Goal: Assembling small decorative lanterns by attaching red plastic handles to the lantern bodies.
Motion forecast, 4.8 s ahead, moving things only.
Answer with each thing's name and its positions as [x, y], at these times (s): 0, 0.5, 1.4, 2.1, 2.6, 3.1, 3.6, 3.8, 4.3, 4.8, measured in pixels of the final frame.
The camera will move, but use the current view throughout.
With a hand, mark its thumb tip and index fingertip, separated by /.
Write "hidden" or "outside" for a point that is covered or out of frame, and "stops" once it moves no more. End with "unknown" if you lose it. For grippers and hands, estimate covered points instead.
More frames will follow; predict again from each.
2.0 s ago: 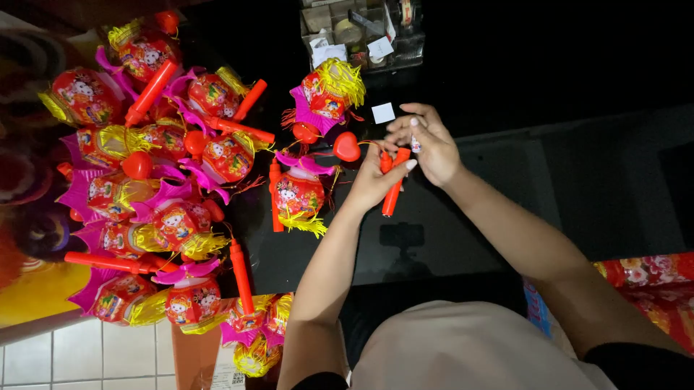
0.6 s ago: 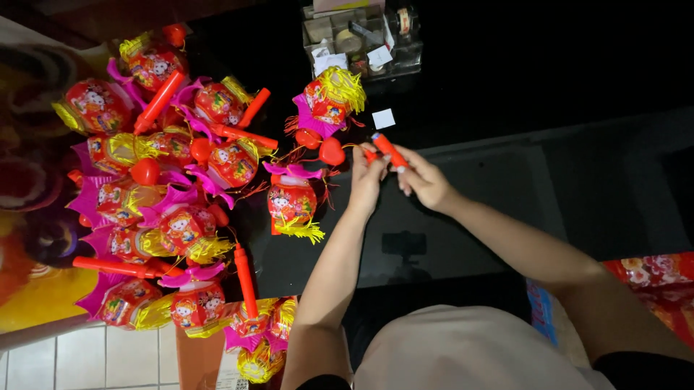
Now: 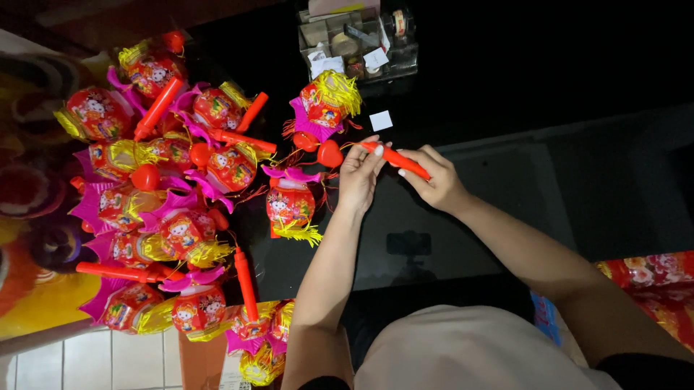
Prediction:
left hand: [381, 150]/[378, 140] [390, 154]/[384, 135] [388, 157]/[381, 141] [395, 163]/[388, 143] [399, 167]/[391, 146] [397, 166]/[391, 148] [395, 160]/[387, 140] [392, 157]/[380, 149] [392, 157]/[383, 141] [394, 159]/[388, 138]
right hand: [401, 170]/[398, 153] [413, 162]/[405, 149] [405, 172]/[400, 163] [411, 168]/[408, 161] [409, 173]/[406, 172] [404, 179]/[405, 166] [401, 168]/[403, 158] [403, 173]/[405, 156] [403, 176]/[406, 158] [404, 182]/[406, 166]

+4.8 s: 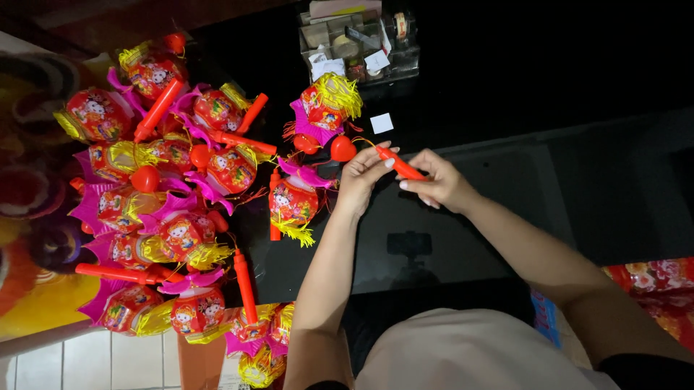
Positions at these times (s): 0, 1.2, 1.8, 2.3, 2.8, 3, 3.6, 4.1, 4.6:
red plastic tube handle: [406, 170] [409, 173] [421, 180] [419, 181] [421, 182] [421, 182] [415, 179] stops
right hand: [405, 185]/[406, 169] [405, 183]/[407, 168] [413, 165]/[415, 191] [415, 171]/[408, 177] [416, 173]/[408, 180] [413, 179]/[407, 172] [407, 184]/[401, 169] [409, 182]/[407, 162] [412, 170]/[398, 173]

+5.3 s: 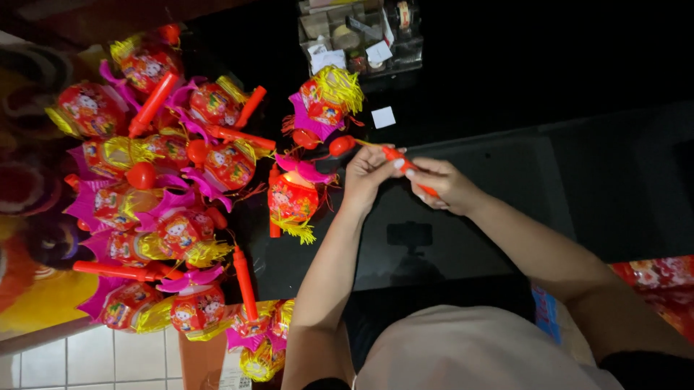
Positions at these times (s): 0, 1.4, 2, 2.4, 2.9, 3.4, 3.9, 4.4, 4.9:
red lantern with pink roof and yellow tassel: [294, 196] [365, 170] [390, 186] [390, 189] [384, 177] [382, 176] [391, 198] [396, 205] [373, 185]
red plastic tube handle: [414, 173] [439, 156] [429, 180] [429, 182] [434, 173] [431, 174] [434, 185] [442, 197] [439, 176]
left hand: [401, 163]/[393, 146] [344, 174]/[362, 162] [380, 201]/[388, 170] [383, 211]/[388, 167] [388, 206]/[378, 163] [397, 207]/[381, 168] [393, 234]/[384, 196] [403, 237]/[380, 189] [347, 190]/[387, 183]
right hand: [408, 169]/[404, 181] [441, 141]/[423, 141] [428, 167]/[413, 165] [429, 167]/[414, 163] [422, 180]/[430, 170] [421, 181]/[425, 168] [426, 205]/[426, 206] [432, 211]/[427, 187] [442, 162]/[424, 162]

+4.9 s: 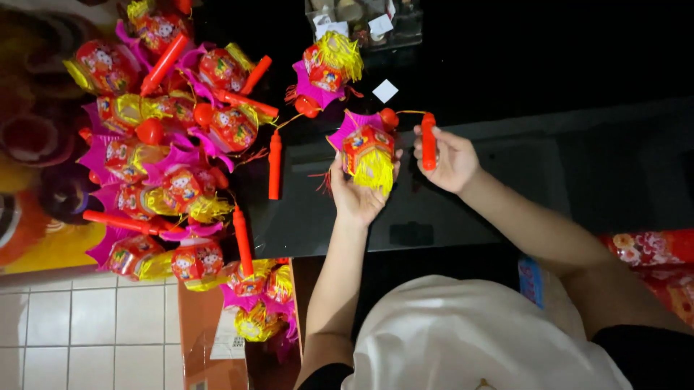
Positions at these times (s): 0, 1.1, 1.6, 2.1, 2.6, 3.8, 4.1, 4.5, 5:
red lantern with pink roof and yellow tassel: [367, 149] [305, 166] stops
red plastic tube handle: [429, 143] [427, 138] [417, 119] [398, 102] [401, 104] [418, 112] [417, 111] [417, 108] [399, 155]
left hand: [340, 149]/[378, 146] [415, 124]/[425, 116] [396, 100]/[404, 83] [389, 97]/[392, 82] [390, 100]/[391, 85] [393, 106]/[389, 96] [389, 104]/[387, 94] [386, 99]/[384, 93] [396, 100]/[386, 92]
right hand: [433, 130]/[416, 130] [425, 128]/[416, 132] [415, 105]/[401, 112] [411, 112]/[403, 111] [417, 110]/[421, 124] [428, 115]/[431, 120] [428, 116]/[428, 104] [422, 116]/[433, 103] [406, 136]/[407, 127]

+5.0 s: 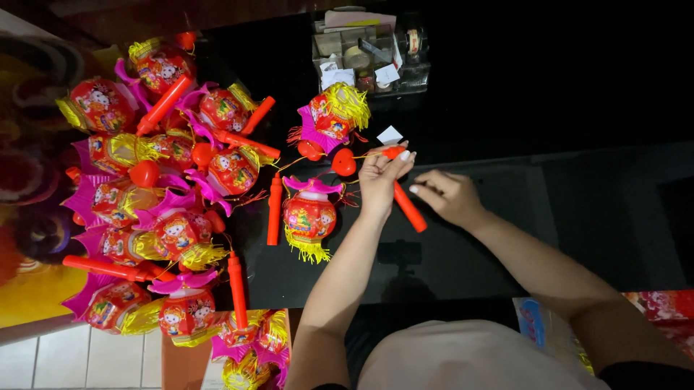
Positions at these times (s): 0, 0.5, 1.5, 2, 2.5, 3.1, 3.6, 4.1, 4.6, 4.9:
red plastic tube handle: [409, 207] [415, 186] [392, 192] [388, 168] [388, 170] [417, 160] [412, 181] [410, 185] [411, 188] [418, 153]
blue and white battery: hidden hidden hidden hidden hidden [391, 189] [389, 183] [385, 180] [394, 184] [415, 134]
left hand: [407, 154]/[397, 144] [383, 143]/[387, 146] [392, 144]/[399, 158] [381, 149]/[395, 153] [392, 155]/[394, 156] [366, 151]/[382, 154] [365, 148]/[378, 149] [358, 145]/[373, 145] [377, 146]/[386, 148] [382, 144]/[383, 149]
right hand: [416, 188]/[417, 180] [413, 192]/[412, 179] [376, 190]/[375, 181] [377, 172]/[379, 161] [383, 171]/[381, 159] [403, 167]/[406, 149] [397, 187]/[402, 181] [398, 199]/[411, 198] [397, 201]/[406, 201] [408, 160]/[419, 152]

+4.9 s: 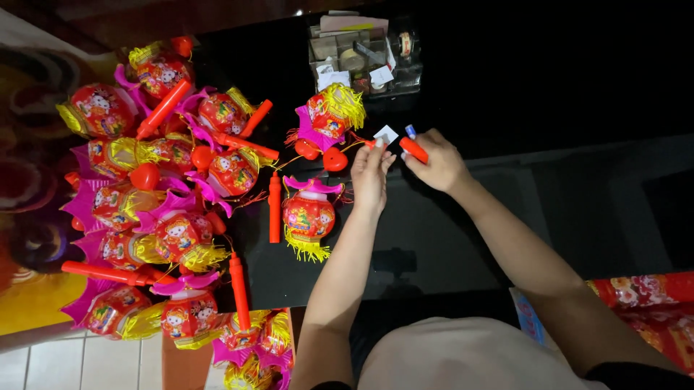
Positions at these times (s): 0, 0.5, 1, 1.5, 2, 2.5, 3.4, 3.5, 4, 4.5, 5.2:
red plastic tube handle: [414, 151] [412, 141] [424, 179] [414, 165] [419, 171] [419, 168] [417, 168] [418, 169] [409, 163] [419, 171] [417, 164]
left hand: [379, 142]/[380, 147] [395, 147]/[394, 146] [392, 147]/[390, 150] [387, 146]/[385, 149] [393, 150]/[390, 145] stops
right hand: [405, 158]/[415, 149] [406, 149]/[409, 134] [421, 180]/[421, 179] [421, 171]/[422, 174] [417, 172]/[424, 166] [417, 172]/[426, 167] [415, 175]/[424, 166] [416, 174]/[425, 165] [423, 167]/[424, 168] [417, 174]/[430, 169] [423, 170]/[425, 169]

